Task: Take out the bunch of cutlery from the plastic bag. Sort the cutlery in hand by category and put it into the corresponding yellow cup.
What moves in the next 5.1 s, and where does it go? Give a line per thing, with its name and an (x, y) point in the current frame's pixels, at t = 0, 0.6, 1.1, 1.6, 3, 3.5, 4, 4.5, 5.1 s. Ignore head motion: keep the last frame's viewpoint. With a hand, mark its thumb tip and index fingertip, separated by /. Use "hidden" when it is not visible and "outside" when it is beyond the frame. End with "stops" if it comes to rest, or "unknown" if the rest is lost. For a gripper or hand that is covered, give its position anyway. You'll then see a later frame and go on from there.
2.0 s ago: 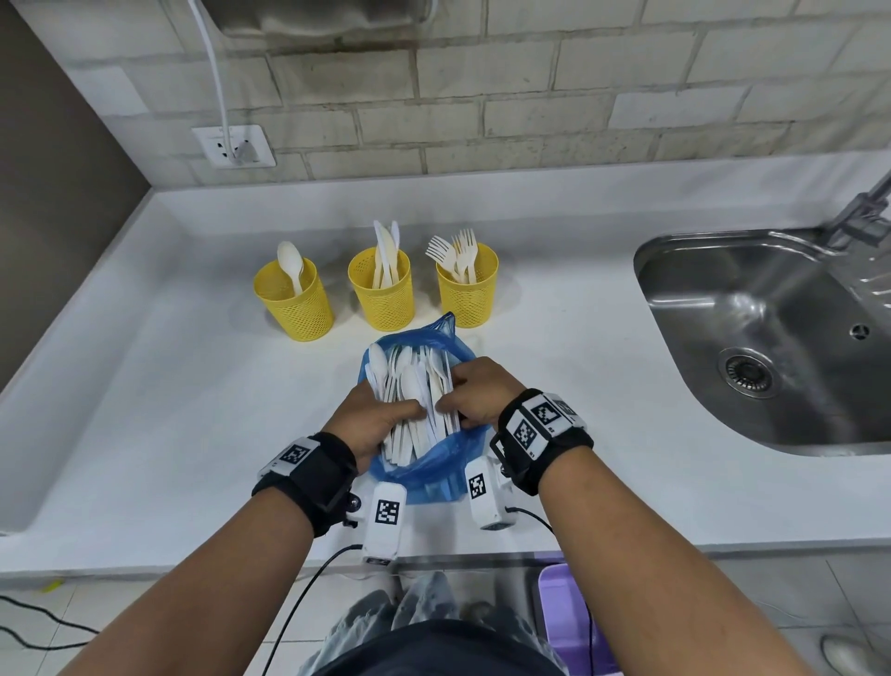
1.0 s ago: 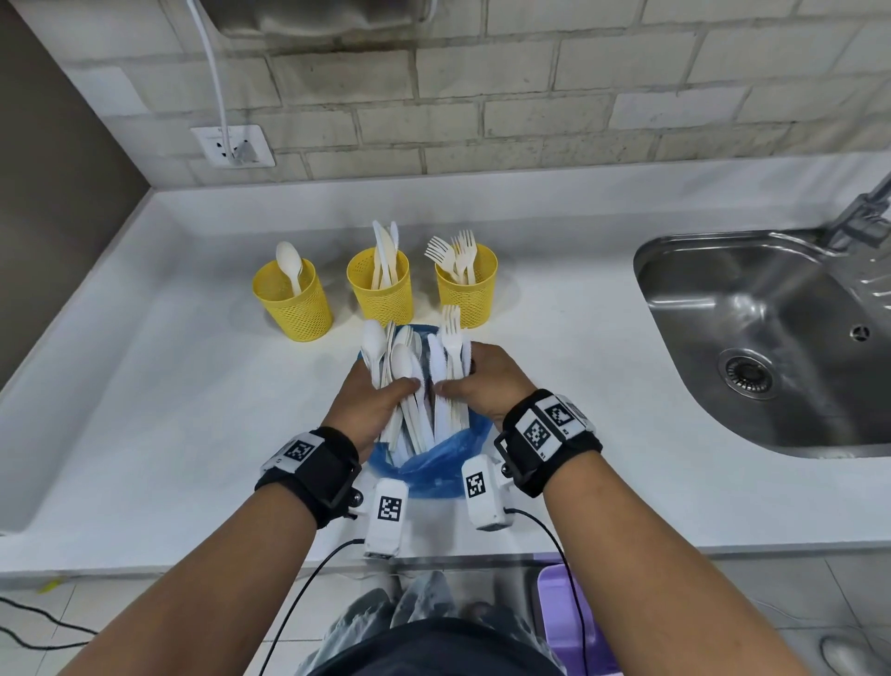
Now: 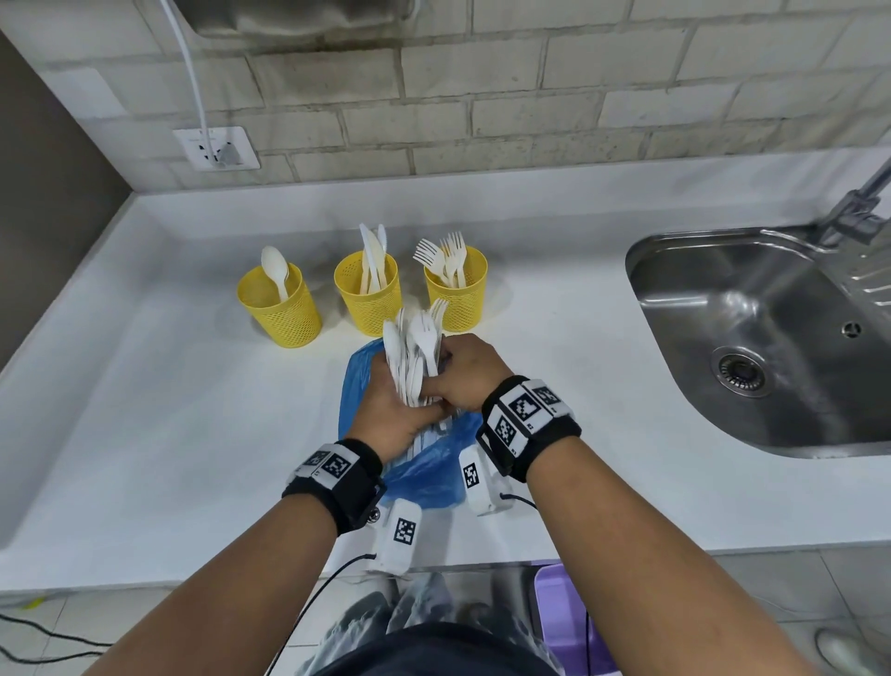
bunch of mixed white plastic cutlery: (415, 365) (418, 377) (403, 373) (386, 361) (389, 303) (377, 289) (391, 299) (388, 298) (363, 326)
left hand: (445, 410)/(413, 356) (450, 410)/(431, 369) (442, 398)/(432, 378) (420, 379)/(420, 354) (455, 323)/(385, 277) (416, 299)/(401, 270) (427, 321)/(416, 286) (423, 322)/(415, 300) (379, 345)/(371, 317)
right hand: (412, 388)/(421, 371) (402, 309)/(421, 278) (399, 306)/(395, 310) (405, 315)/(425, 283) (406, 344)/(410, 320) (428, 393)/(409, 374) (409, 332)/(386, 330) (401, 329)/(374, 324) (434, 301)/(395, 282)

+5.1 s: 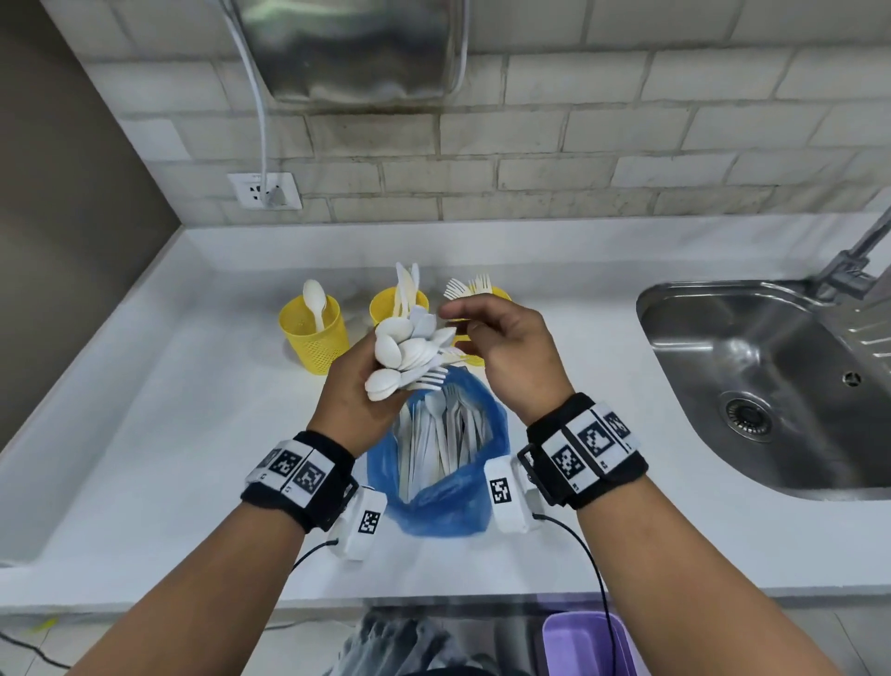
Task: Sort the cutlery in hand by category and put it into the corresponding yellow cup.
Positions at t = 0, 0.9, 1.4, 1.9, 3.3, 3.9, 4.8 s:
bunch of mixed white plastic cutlery: (409, 354) (340, 320) (340, 311) (346, 311) (359, 312) (362, 309) (354, 308)
bunch of white plastic knives: hidden hidden hidden hidden (369, 262) (387, 247) (436, 213)
left hand: (423, 372)/(417, 346) (374, 349)/(370, 318) (371, 341)/(372, 313) (360, 333)/(355, 308) (368, 341)/(364, 305) (370, 341)/(368, 307) (367, 343)/(362, 316)
right hand: (474, 334)/(444, 315) (388, 308)/(386, 288) (391, 298)/(387, 282) (366, 259)/(365, 259) (380, 248)/(383, 255) (392, 237)/(391, 246) (463, 185)/(443, 193)

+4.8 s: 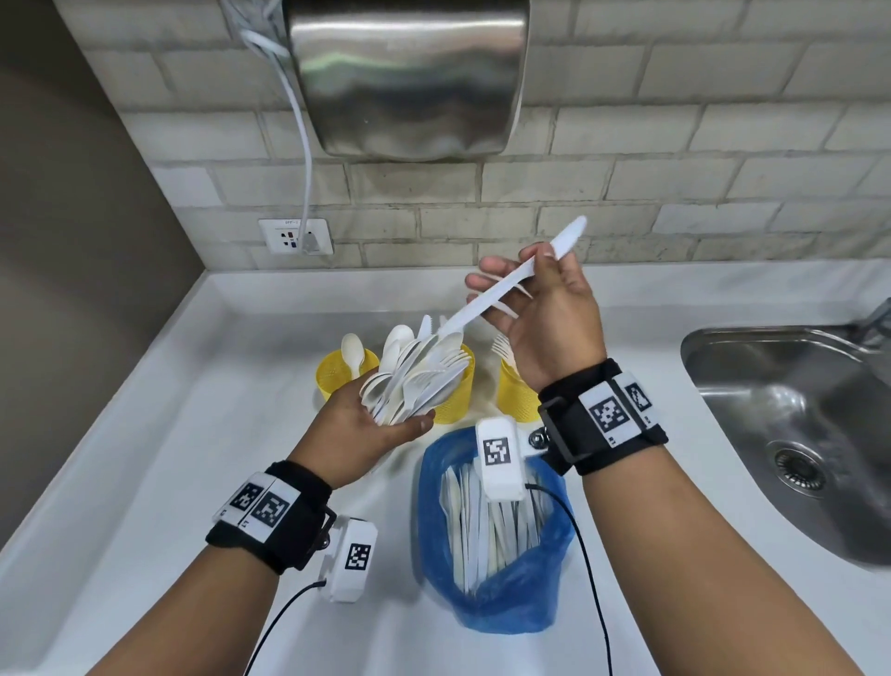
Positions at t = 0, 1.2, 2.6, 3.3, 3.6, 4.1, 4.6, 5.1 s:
bunch of mixed white plastic cutlery: (414, 376) (408, 381) (402, 379) (393, 377) stops
bunch of white plastic knives: (512, 279) (474, 287) (469, 292) (477, 320) (466, 323) (476, 325) (495, 314) (487, 307)
right hand: (542, 250)/(522, 259) (445, 302)/(448, 317) (434, 311)/(436, 326) (432, 346)/(444, 357) (420, 348)/(444, 364) (436, 341)/(454, 346) (465, 313)/(471, 318) (458, 311)/(456, 307)

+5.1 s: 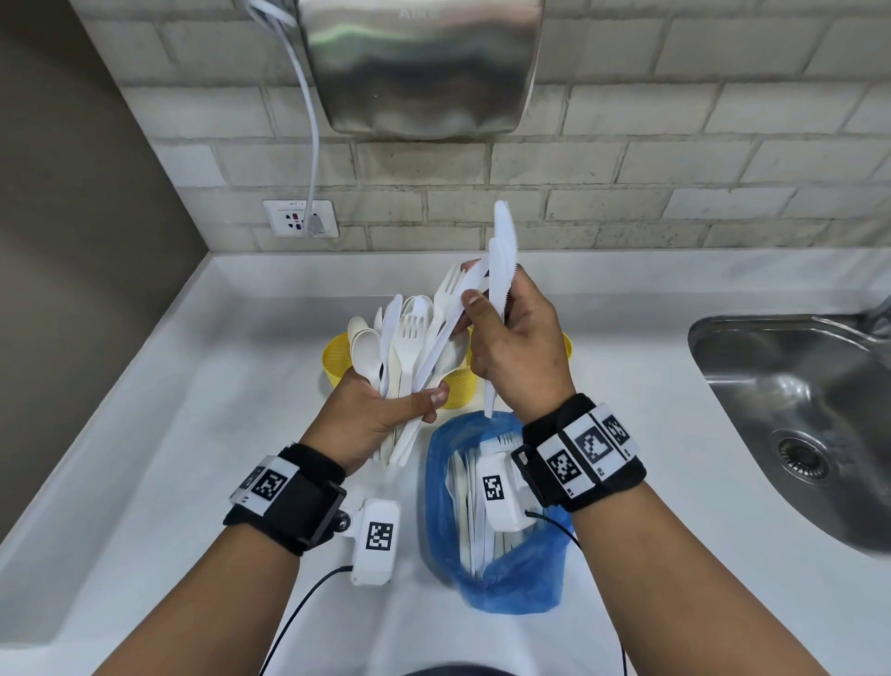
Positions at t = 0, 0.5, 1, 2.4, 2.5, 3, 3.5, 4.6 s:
bunch of mixed white plastic cutlery: (404, 357) (405, 358) (406, 355) (505, 337) (512, 340) (522, 346) (514, 365) (520, 365)
bunch of white plastic knives: (500, 287) (520, 287) (550, 301) (621, 266) (615, 271) (612, 273) (590, 278) (598, 269)
left hand: (445, 391)/(441, 375) (439, 393)/(440, 378) (440, 392)/(441, 376) (532, 369)/(518, 337) (539, 370)/(523, 331) (548, 379)/(536, 342) (543, 401)/(534, 368) (547, 409)/(549, 377)
right hand: (470, 291)/(468, 287) (495, 286)/(475, 284) (544, 283)/(529, 287) (573, 298)/(578, 300) (569, 305)/(579, 316) (570, 311)/(577, 328) (555, 319)/(562, 324) (574, 308)/(583, 319)

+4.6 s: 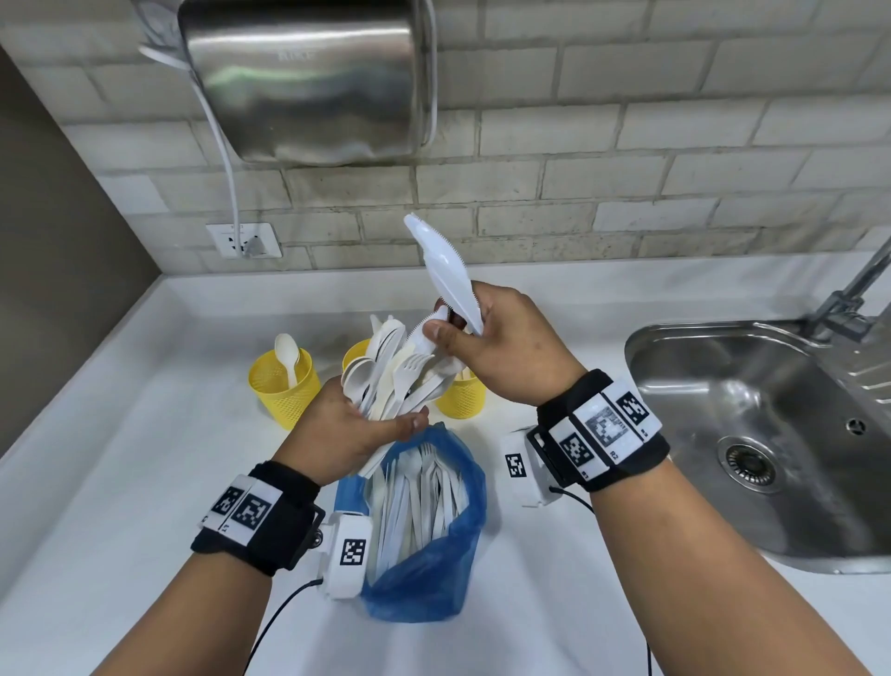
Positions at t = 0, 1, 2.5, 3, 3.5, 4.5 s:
bunch of mixed white plastic cutlery: (395, 376) (413, 350) (394, 335) (402, 337) (408, 343) (413, 359)
bunch of white plastic knives: (452, 284) (531, 258) (498, 273) (490, 283) (485, 286) (454, 281)
left hand: (422, 418)/(423, 387) (431, 386)/(424, 356) (422, 369)/(413, 348) (425, 365)/(415, 325) (432, 376)/(422, 335) (439, 396)/(427, 354)
right hand: (431, 322)/(443, 331) (504, 250)/(490, 275) (447, 288)/(454, 303) (451, 308)/(448, 316) (454, 327)/(454, 337) (425, 322)/(431, 319)

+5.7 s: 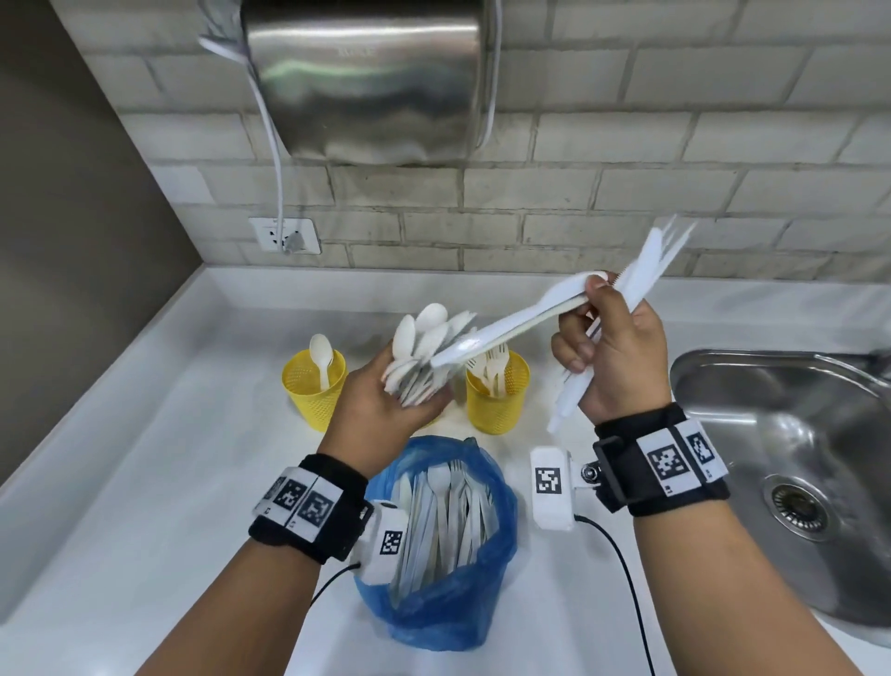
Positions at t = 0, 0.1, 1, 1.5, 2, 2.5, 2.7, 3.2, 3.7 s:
bunch of mixed white plastic cutlery: (422, 360) (412, 361) (407, 359) (458, 378) (415, 337) (440, 371) (435, 374) (440, 352) (434, 388)
bunch of white plastic knives: (621, 307) (621, 318) (568, 359) (587, 357) (595, 338) (546, 285) (539, 308) (561, 291) (589, 297)
left hand: (442, 394)/(425, 361) (443, 398)/(439, 384) (437, 385)/(441, 406) (466, 360)/(474, 322) (459, 351)/(458, 362) (478, 357)/(499, 361) (468, 360)/(490, 357) (462, 376)/(466, 383) (468, 397)/(467, 412)
right hand: (585, 281)/(594, 302) (591, 290)/(603, 308) (555, 323)/(554, 329) (588, 313)/(586, 313) (618, 296)/(603, 306) (482, 287)/(496, 318) (484, 301)/(496, 356) (514, 283)/(506, 311) (519, 297)/(536, 338)

